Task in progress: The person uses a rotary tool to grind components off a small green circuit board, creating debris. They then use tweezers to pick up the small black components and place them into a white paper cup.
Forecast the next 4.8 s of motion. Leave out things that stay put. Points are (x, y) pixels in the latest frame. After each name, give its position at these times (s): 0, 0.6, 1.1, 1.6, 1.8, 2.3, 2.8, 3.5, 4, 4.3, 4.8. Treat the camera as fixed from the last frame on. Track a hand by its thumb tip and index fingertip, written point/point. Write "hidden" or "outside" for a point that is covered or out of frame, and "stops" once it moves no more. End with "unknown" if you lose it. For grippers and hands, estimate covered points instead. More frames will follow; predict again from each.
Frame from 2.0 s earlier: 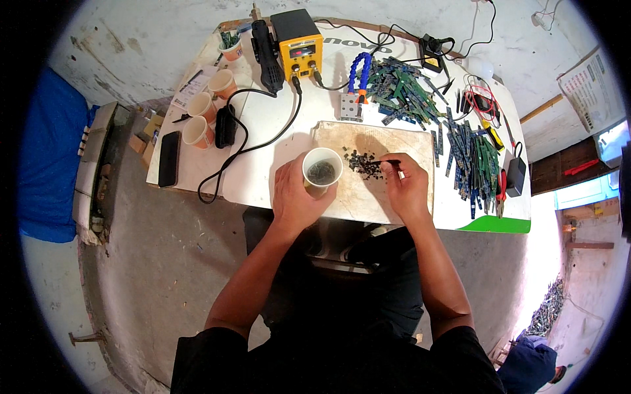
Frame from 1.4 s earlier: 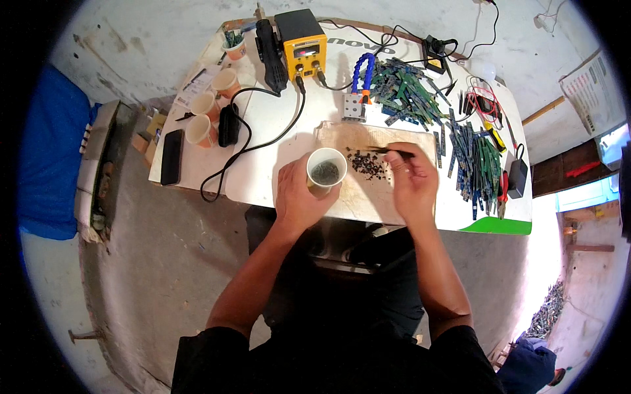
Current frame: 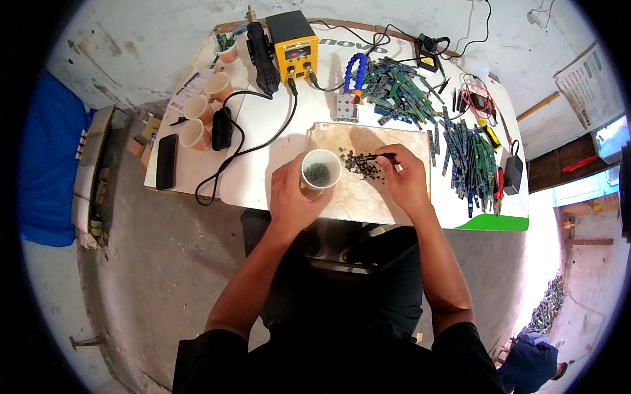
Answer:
black tweezers: (381, 156) (381, 154) (382, 153) (379, 154) (378, 154) (380, 152) (385, 153) (375, 159) (358, 164) (372, 161) (371, 166)
right hand: (379, 158)/(378, 153) (380, 158)/(378, 153) (379, 155)/(379, 151) (378, 158)/(378, 153) (378, 158)/(377, 153) (380, 156)/(379, 152) (380, 155)/(382, 149) (373, 162)/(374, 156) (361, 165)/(360, 159) (369, 164)/(370, 158) (370, 169)/(370, 163)

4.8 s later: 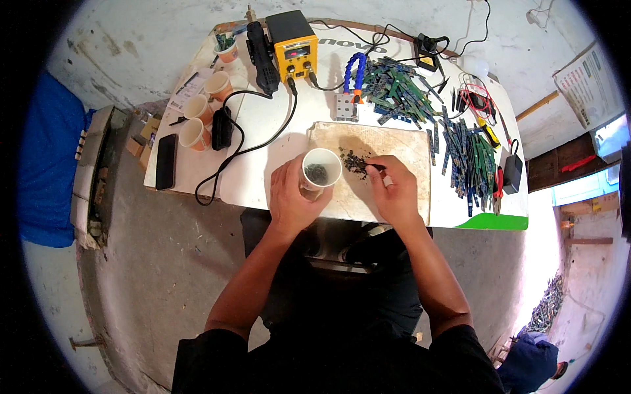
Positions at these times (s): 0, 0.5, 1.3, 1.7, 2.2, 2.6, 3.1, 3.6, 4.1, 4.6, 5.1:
black tweezers: (372, 165) (369, 162) (376, 149) (380, 162) (382, 159) (381, 159) (375, 160) (356, 162) (380, 158) stops
right hand: (371, 169)/(370, 163) (369, 165)/(368, 160) (373, 152)/(373, 147) (377, 163)/(378, 159) (379, 162)/(381, 157) (380, 161)/(381, 155) (374, 163)/(374, 158) (359, 165)/(359, 157) (377, 159)/(378, 155) stops

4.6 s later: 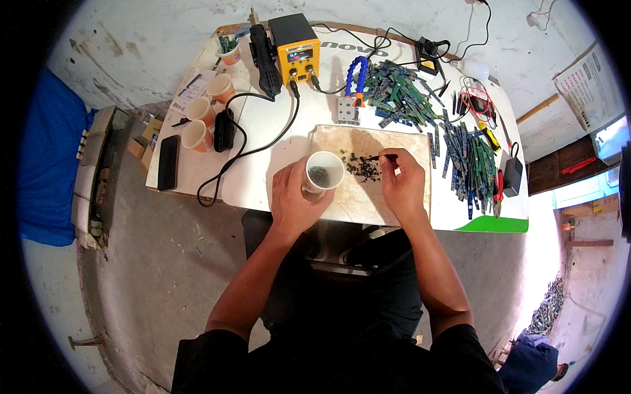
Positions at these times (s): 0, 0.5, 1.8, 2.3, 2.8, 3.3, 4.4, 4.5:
black tweezers: (384, 157) (382, 157) (378, 154) (364, 153) (365, 153) (372, 154) stops
right hand: (383, 159)/(383, 154) (382, 159)/(382, 153) (378, 156)/(377, 153) (364, 156)/(365, 150) (366, 153)/(366, 150) (372, 157)/(371, 151) stops

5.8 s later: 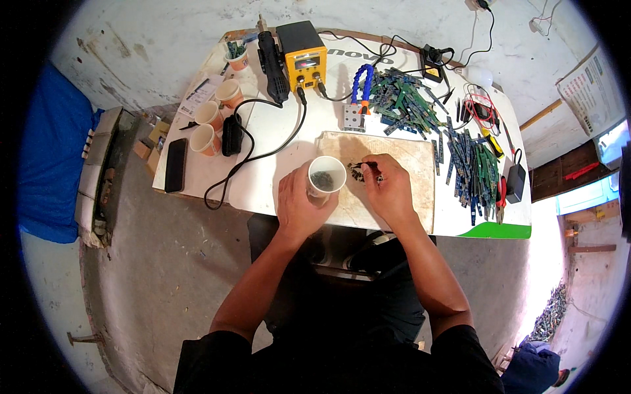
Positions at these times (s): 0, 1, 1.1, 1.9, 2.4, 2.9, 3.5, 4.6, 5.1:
black tweezers: (365, 164) (372, 161) (376, 160) (377, 178) (377, 177) (374, 178) (366, 168) (376, 174) (435, 189)
right hand: (365, 167)/(366, 162) (373, 162)/(372, 159) (376, 161)/(375, 157) (375, 181)/(375, 175) (375, 181)/(375, 175) (372, 182)/(371, 176) (369, 172)/(368, 166) (371, 177)/(371, 170) (438, 192)/(438, 187)

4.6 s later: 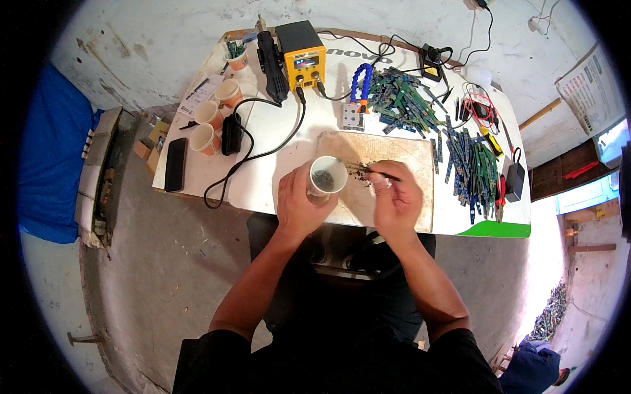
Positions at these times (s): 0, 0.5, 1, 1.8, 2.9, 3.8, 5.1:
paper cup with dark components: (327, 176) (321, 182) (304, 166) (310, 166) (311, 169) (311, 170) (317, 182)
black tweezers: (375, 172) (434, 188) (427, 186) (401, 177) (392, 187) (391, 189) (426, 179)
left hand: (331, 191)/(314, 161) (330, 194)/(310, 165) (318, 174)/(290, 153) (320, 175)/(295, 156) (321, 182)/(294, 159) (321, 184)/(296, 162) (328, 191)/(311, 163)
right hand: (369, 175)/(369, 169) (437, 191)/(437, 185) (426, 190)/(427, 184) (397, 180)/(397, 173) (391, 191)/(392, 184) (392, 193)/(392, 186) (431, 183)/(431, 177)

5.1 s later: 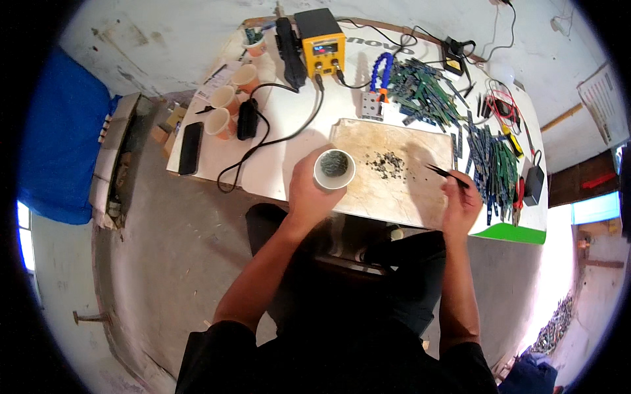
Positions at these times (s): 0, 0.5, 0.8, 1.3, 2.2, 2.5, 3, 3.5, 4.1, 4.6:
paper cup with dark components: (334, 169) (291, 151) (280, 152) stops
paper cup with fine grey components: (220, 123) (220, 123) (220, 123) (220, 123) (249, 166) (305, 205) (344, 173) (348, 181) (356, 184) (358, 185)
black tweezers: (447, 175) (462, 183) (459, 181) (459, 182) (459, 182) (456, 181) (441, 190) (417, 187) (417, 189) (422, 183)
left hand: (345, 180)/(330, 150) (306, 159)/(282, 141) (296, 162)/(272, 141) (238, 132)/(209, 125) (260, 173)/(229, 149) (318, 212)/(291, 181) (357, 188)/(334, 156) (357, 197)/(342, 163) (356, 202)/(347, 164) (356, 200)/(350, 163)
right hand: (451, 180)/(451, 173) (464, 188)/(466, 182) (462, 187)/(463, 182) (462, 187)/(463, 182) (462, 186)/(464, 181) (458, 186)/(460, 181) (440, 193)/(444, 188) (417, 189)/(420, 184) (418, 191)/(421, 186) (413, 184)/(416, 179)

